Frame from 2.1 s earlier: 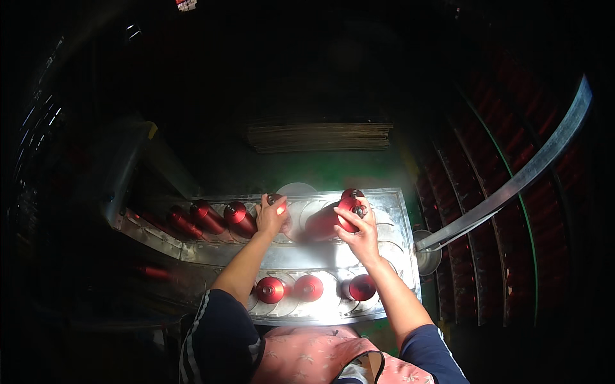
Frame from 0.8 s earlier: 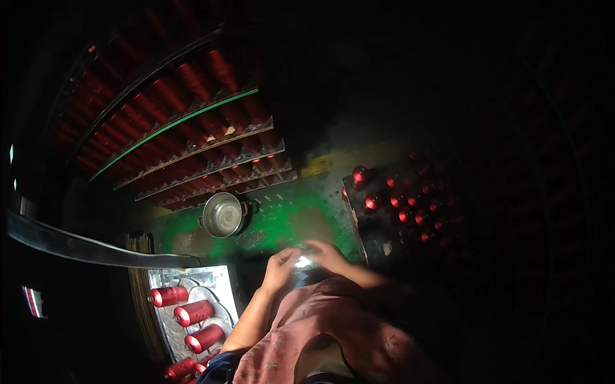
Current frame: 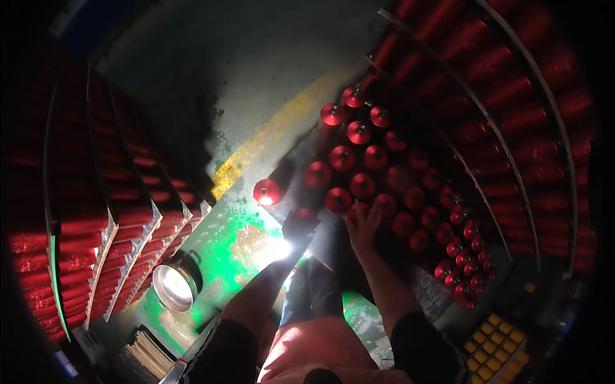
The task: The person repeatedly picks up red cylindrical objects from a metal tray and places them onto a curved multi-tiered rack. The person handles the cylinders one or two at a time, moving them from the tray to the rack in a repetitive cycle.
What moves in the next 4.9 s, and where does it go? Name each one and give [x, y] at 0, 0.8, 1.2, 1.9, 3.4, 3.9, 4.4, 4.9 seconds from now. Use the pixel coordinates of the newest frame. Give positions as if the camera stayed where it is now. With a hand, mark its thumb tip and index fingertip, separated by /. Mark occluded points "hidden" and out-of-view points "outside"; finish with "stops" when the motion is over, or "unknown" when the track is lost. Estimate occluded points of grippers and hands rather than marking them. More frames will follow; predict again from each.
red metallic bottle: [303, 222] [279, 270] [155, 361] [104, 337] [177, 369] outside outside outside
red metallic bottle: [358, 213] [354, 243] [238, 275] [95, 295] [196, 269] [189, 361] outside outside
left hand: [310, 236]/[318, 220] [290, 272]/[283, 257] [162, 368]/[145, 361] [114, 342]/[107, 323] [171, 378]/[169, 364] outside outside outside
right hand: [348, 220]/[358, 202] [361, 242]/[363, 223] [248, 259]/[235, 238] [97, 291]/[99, 310] [194, 272]/[192, 284] [176, 362]/[174, 368] outside outside

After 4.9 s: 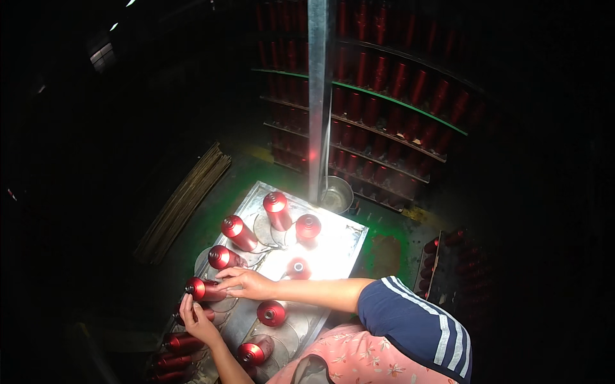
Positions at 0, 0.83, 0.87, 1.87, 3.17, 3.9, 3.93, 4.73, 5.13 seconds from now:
red metallic bottle: hidden [470, 344] [470, 344] [457, 335] [320, 119] [304, 122] [304, 122] [346, 187] [344, 270]
red metallic bottle: hidden hidden hidden [435, 378] [376, 124] [352, 109] [353, 110] [426, 199] [415, 221]
left hand: [194, 306]/[189, 297] [443, 338]/[450, 335] [444, 340]/[452, 338] [450, 340]/[452, 334] [314, 132]/[333, 127] [302, 132]/[319, 126] [302, 132]/[319, 127] [346, 185]/[356, 183] [329, 252]/[338, 246]
right hand: [231, 296]/[217, 290] [424, 377]/[433, 377] [426, 379]/[433, 379] [439, 381]/[444, 380] [384, 132]/[365, 129] [354, 114]/[339, 115] [356, 115]/[340, 116] [427, 191]/[420, 190] [413, 214]/[402, 216]

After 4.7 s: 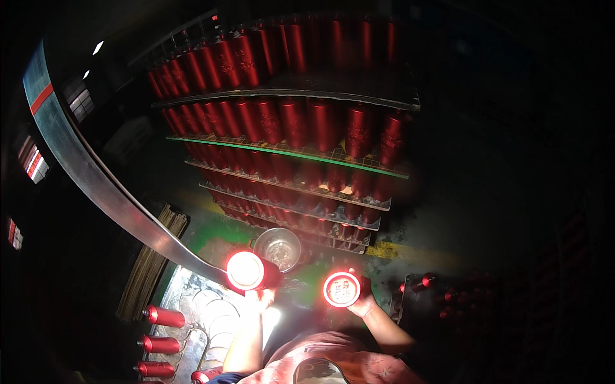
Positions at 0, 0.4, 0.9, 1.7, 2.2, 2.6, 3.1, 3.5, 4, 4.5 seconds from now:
red metallic bottle: [252, 273] [252, 361] [163, 382] [153, 348] [153, 348] [153, 348] hidden hidden hidden hidden
red metallic bottle: [345, 289] [335, 312] [243, 351] [152, 323] [149, 340] hidden hidden hidden hidden hidden
red metallic bottle: hidden hidden hidden outside [196, 372] [200, 357] hidden hidden hidden hidden
left hand: [247, 274]/[261, 268] [225, 349]/[233, 345] outside/[129, 381] [175, 376]/[171, 363] [204, 375]/[202, 362] [206, 355]/[195, 338] [312, 368]/[315, 362] outside outside outside
right hand: [353, 271]/[340, 274] [338, 299]/[322, 304] [240, 326]/[229, 334] [160, 323]/[150, 316] [182, 319]/[172, 313] [269, 306]/[261, 300] [373, 362]/[371, 357] outside outside outside

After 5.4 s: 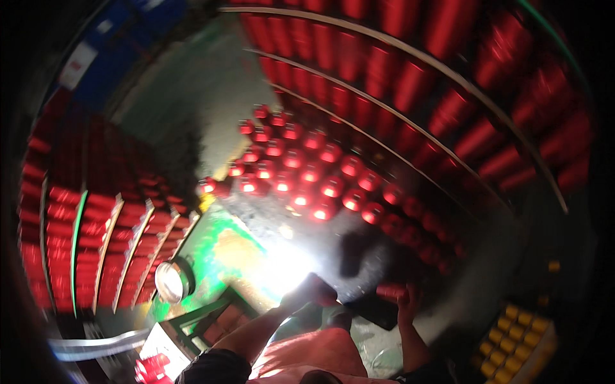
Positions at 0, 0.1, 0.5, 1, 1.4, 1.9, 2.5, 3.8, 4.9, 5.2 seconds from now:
red metallic bottle: [317, 291] [295, 300] [158, 307] [98, 307] [103, 312] [103, 315] [100, 306] outside [175, 371] [165, 349]
red metallic bottle: [394, 293] [381, 290] [209, 251] [102, 267] [94, 279] [90, 280] [94, 269] [155, 356] hidden hidden
left hand: [320, 296]/[321, 285] [296, 305]/[295, 290] [156, 318]/[144, 309] [99, 317]/[100, 305] [107, 315]/[103, 300] [107, 314]/[103, 301] [103, 309]/[99, 294] outside [179, 366]/[169, 365] [169, 345]/[161, 343]
right hand: [399, 296]/[409, 285] [387, 294]/[397, 281] [223, 247]/[221, 228] [107, 257]/[111, 261] [99, 267]/[97, 284] [94, 273]/[93, 289] [97, 260]/[97, 279] [146, 345]/[141, 340] [196, 292]/[186, 287] [240, 271]/[234, 263]

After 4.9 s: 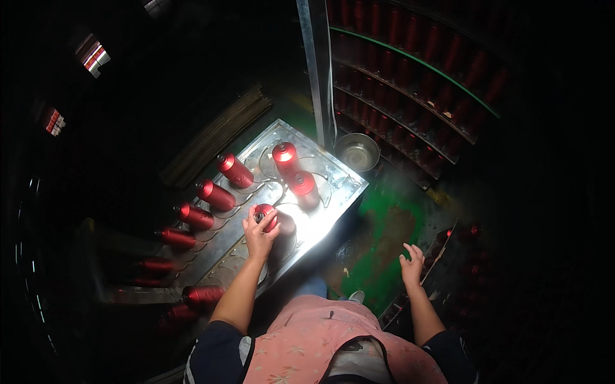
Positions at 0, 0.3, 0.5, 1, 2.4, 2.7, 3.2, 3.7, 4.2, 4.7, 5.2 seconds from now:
red metallic bottle: [268, 220] [298, 198] [320, 177] hidden hidden hidden hidden hidden hidden hidden hidden
red metallic bottle: hidden hidden hidden hidden [417, 359] [435, 311] [431, 156] [376, 70] [352, 67] [354, 66] [414, 113]
red metallic bottle: hidden hidden hidden hidden outside [409, 356] [471, 208] [409, 94] [384, 71] [390, 71] [451, 135]
left hand: [279, 227]/[277, 212] [308, 207]/[308, 193] [330, 190]/[330, 177] [411, 286]/[416, 286] [413, 362]/[418, 359] [424, 302]/[440, 297] [409, 144]/[400, 129] [364, 78]/[378, 82] [349, 78]/[365, 76] [351, 76]/[366, 75] [390, 106]/[400, 110]
right hand: [400, 258]/[404, 245] [415, 297]/[422, 289] [412, 326]/[419, 320] [392, 353]/[400, 351] outside [410, 365]/[418, 365] [488, 222]/[491, 219] [423, 104]/[408, 102] [395, 78]/[380, 73] [397, 76]/[383, 72] [459, 140]/[440, 138]

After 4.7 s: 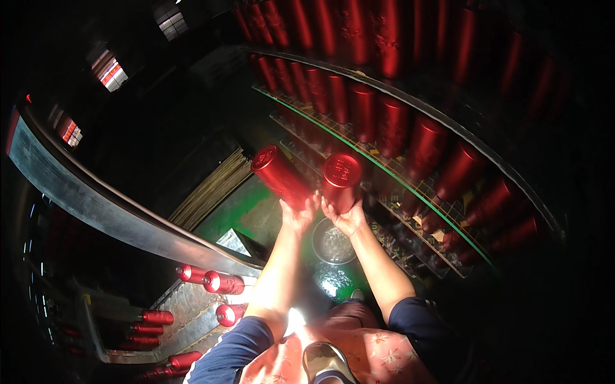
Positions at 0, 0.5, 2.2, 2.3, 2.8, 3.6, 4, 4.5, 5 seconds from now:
red metallic bottle: [283, 178] [354, 280] [132, 327] [132, 328] hidden hidden hidden hidden hidden
red metallic bottle: [341, 181] [428, 286] [140, 321] [140, 321] hidden hidden hidden hidden hidden
left hand: [281, 191]/[306, 186] [319, 262]/[342, 259] [136, 324]/[131, 319] [137, 324]/[134, 319] [240, 373]/[244, 365] outside outside outside outside
right hand: [355, 187]/[329, 185] [440, 292]/[413, 283] [151, 328]/[142, 321] [151, 331]/[142, 324] [251, 366]/[251, 363] outside outside outside outside

